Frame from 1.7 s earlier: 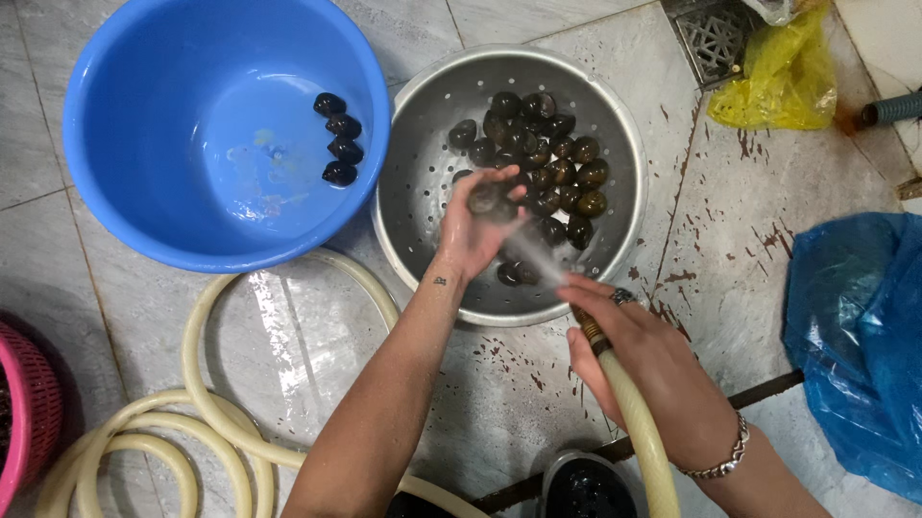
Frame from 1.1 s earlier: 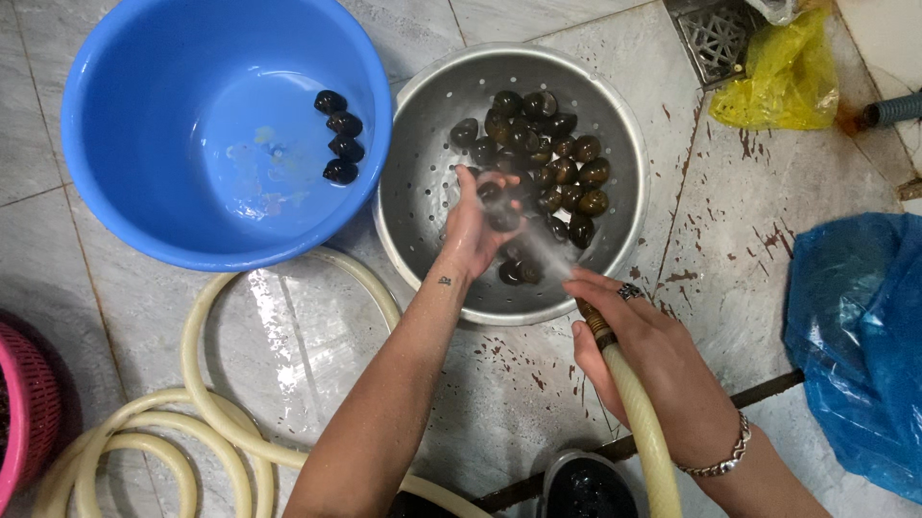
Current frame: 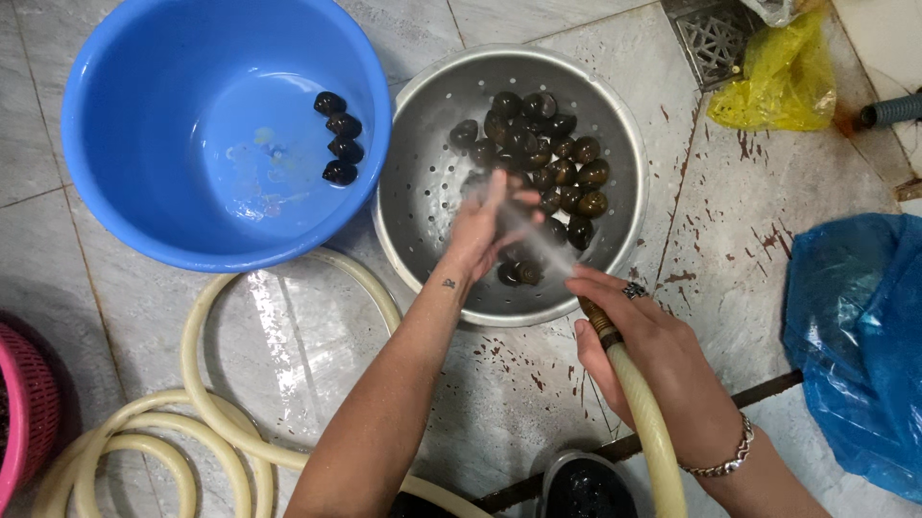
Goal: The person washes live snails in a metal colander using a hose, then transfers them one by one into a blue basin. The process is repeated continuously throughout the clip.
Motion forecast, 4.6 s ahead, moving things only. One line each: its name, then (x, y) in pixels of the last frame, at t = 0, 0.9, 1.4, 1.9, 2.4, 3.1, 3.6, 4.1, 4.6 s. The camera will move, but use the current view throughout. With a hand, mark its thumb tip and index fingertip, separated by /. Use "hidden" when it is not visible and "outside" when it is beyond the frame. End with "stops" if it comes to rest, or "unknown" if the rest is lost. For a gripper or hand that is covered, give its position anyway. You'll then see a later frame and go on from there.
cream hose with brass nozzle: (628, 374) (629, 375) (620, 383) (625, 377) (637, 373) (624, 375) (625, 381) (655, 351) (653, 309)
dark snail: (503, 212) (498, 221) (496, 216) (507, 207) (484, 211) (481, 205) (496, 212) (481, 178) (330, 192)
dark snail: (488, 194) (493, 201) (498, 199) (491, 197) (506, 194) (495, 192) (483, 188) (467, 149) hidden
left hand: (500, 173)/(520, 182) (497, 177)/(505, 180) (481, 167)/(506, 184) (450, 162)/(486, 180) (499, 196)/(506, 166) (494, 179)/(503, 166) (462, 171)/(494, 181) (496, 125)/(499, 136) (347, 200)/(335, 179)
right hand: (580, 331)/(569, 283) (580, 330)/(568, 284) (570, 347)/(561, 290) (578, 337)/(567, 287) (587, 330)/(578, 279) (575, 336)/(566, 286) (572, 338)/(559, 288) (611, 321)/(599, 267) (620, 299)/(613, 264)

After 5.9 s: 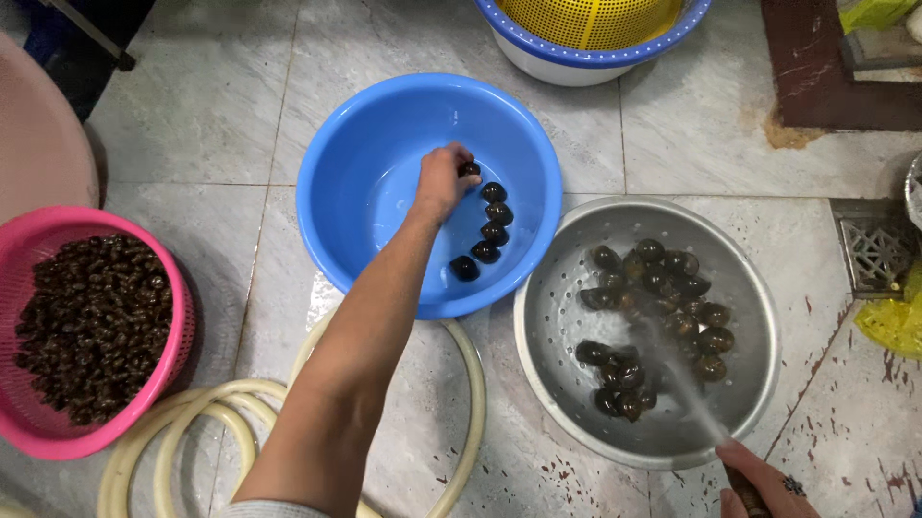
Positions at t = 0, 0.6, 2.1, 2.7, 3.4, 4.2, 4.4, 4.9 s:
cream hose with brass nozzle: (752, 501) outside outside outside outside outside outside outside
left hand: (478, 182)/(470, 159) (463, 202)/(456, 193) (665, 361)/(630, 334) (652, 318)/(650, 315) (636, 311)/(649, 336) (641, 320)/(647, 323) (646, 343)/(654, 325) (658, 356)/(661, 332)
right hand: (726, 484)/(722, 444) (732, 496)/(726, 441) outside/(708, 489) outside/(669, 464) outside/(687, 467) outside/(694, 469) outside/(695, 469) outside/(702, 469)

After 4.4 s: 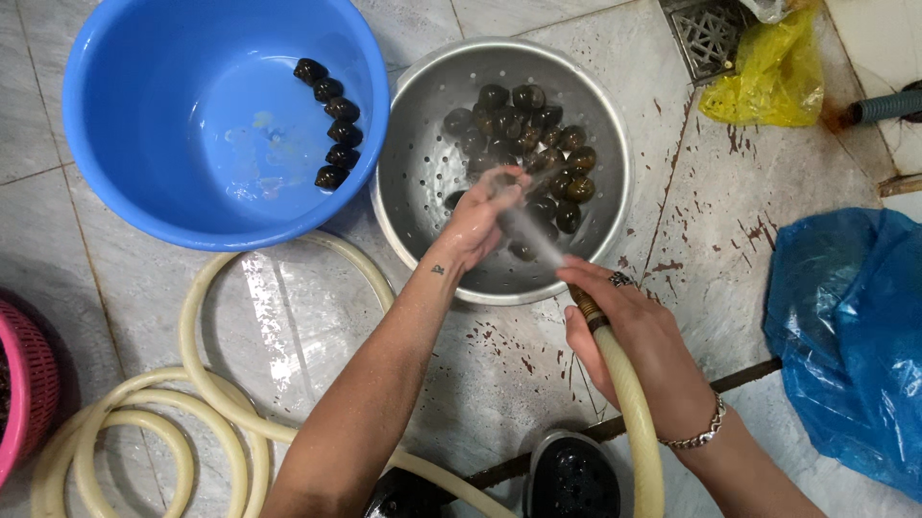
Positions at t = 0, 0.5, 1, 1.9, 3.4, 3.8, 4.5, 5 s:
dark snail: (507, 216) (505, 220) (504, 225) hidden (508, 217) (493, 208) (493, 210) (489, 198)
left hand: (519, 191)/(523, 172) (528, 197)/(527, 176) (517, 187)/(525, 175) (516, 185)/(519, 182) (520, 191)/(516, 175) (477, 155)/(503, 175) (485, 157)/(506, 174) (499, 167)/(511, 164)

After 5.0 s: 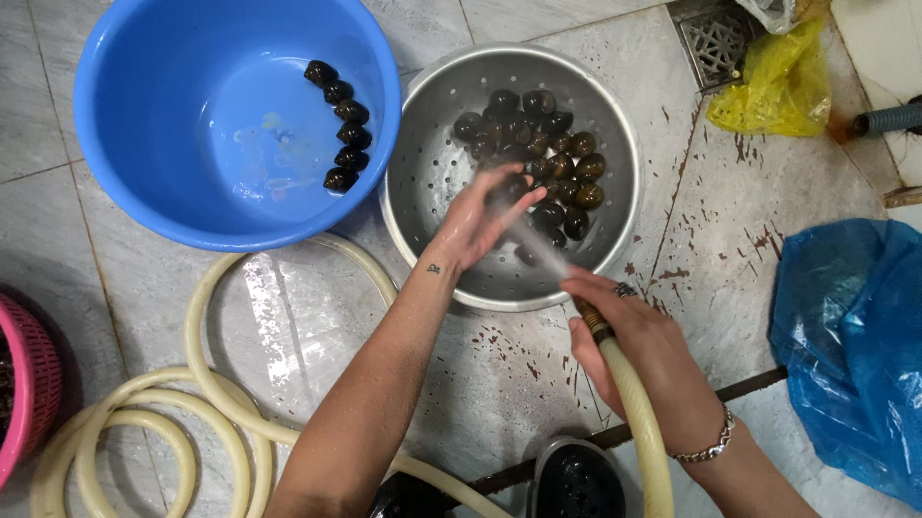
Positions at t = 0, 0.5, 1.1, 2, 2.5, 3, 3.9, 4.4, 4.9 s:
cream hose with brass nozzle: (621, 367) (626, 367) (649, 343) (657, 336) (647, 341) (653, 345) (642, 369) (645, 371) (624, 380)
dark snail: (497, 203) (401, 169) (304, 134) (320, 198) stops
dark snail: (511, 186) (493, 187) (269, 130) (275, 128) (281, 64) (294, 63) (303, 66) stops
left hand: (507, 172)/(518, 170) (526, 175)/(529, 161) (317, 138)/(313, 121) (293, 136)/(275, 116) (291, 59)/(272, 50) (301, 71)/(280, 59) (570, 265)/(592, 214) (538, 196)/(530, 188) (492, 166)/(515, 173)
right hand: (575, 326)/(566, 283) (581, 324)/(570, 280) (600, 315)/(591, 267) (613, 306)/(603, 271) (608, 312)/(601, 266) (612, 315)/(606, 271) (598, 326)/(595, 287) (599, 326)/(596, 280) (578, 335)/(572, 289)

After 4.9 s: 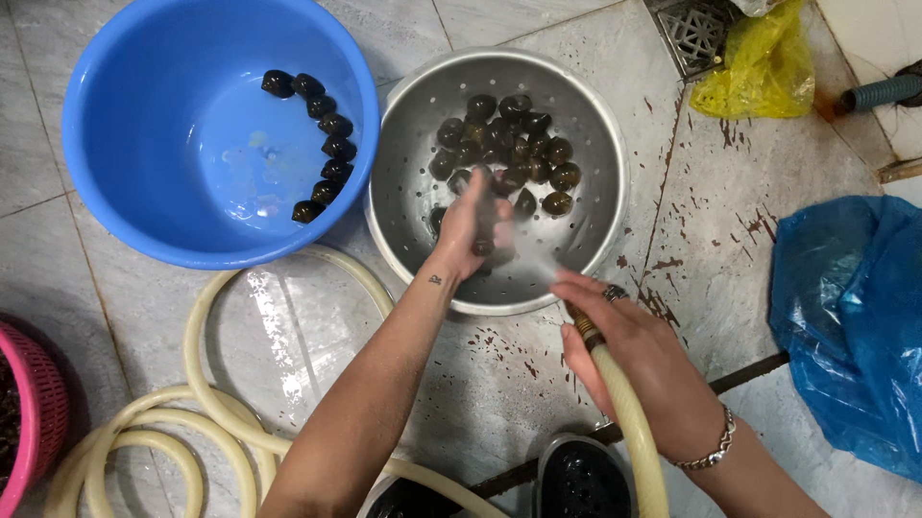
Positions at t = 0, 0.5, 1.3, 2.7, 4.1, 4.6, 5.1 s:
dark snail: (486, 206) (481, 199) (490, 207) (492, 195) hidden (484, 186) (494, 192)
left hand: (474, 169)/(500, 175) (467, 174)/(496, 179) (485, 179)/(500, 176) (502, 193)/(504, 180) (469, 166)/(490, 195) (498, 188)/(494, 157) (486, 175)/(504, 171)

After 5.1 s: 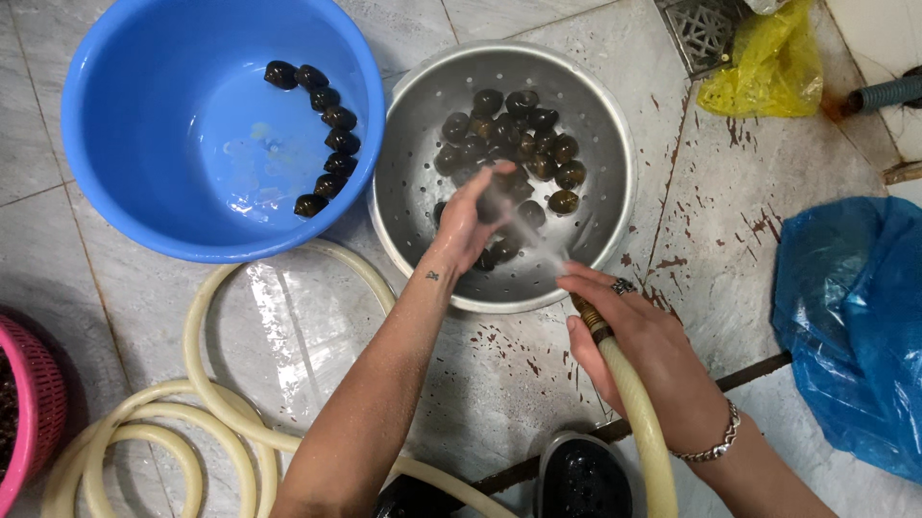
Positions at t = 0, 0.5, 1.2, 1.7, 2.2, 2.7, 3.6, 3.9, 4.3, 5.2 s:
cream hose with brass nozzle: (621, 367) (631, 360) (629, 358) (615, 367) (625, 357) (633, 347) (645, 340) (648, 339) (658, 335) (617, 371)
dark snail: (488, 210) (496, 215) (505, 233) (495, 215) (484, 198) (411, 137) (317, 155) stops
dark snail: (498, 187) (493, 179) (509, 213) (502, 187) (501, 186) (435, 121) (308, 115) (284, 114) (313, 127) (315, 132)
left hand: (490, 169)/(509, 166) (498, 174)/(506, 167) (512, 194)/(527, 196) (491, 173)/(510, 159) (520, 197)/(514, 169) (459, 122)/(445, 91) (283, 131)/(264, 115) (298, 101)/(288, 96) (313, 101)/(297, 116) (514, 245)/(513, 185)
right hand: (571, 325)/(561, 279) (579, 321)/(571, 273) (578, 321)/(567, 274) (567, 327)/(554, 280) (574, 321)/(563, 274) (583, 316)/(572, 260) (598, 310)/(585, 263) (599, 309)/(586, 263) (611, 302)/(602, 263) (572, 332)/(562, 289)

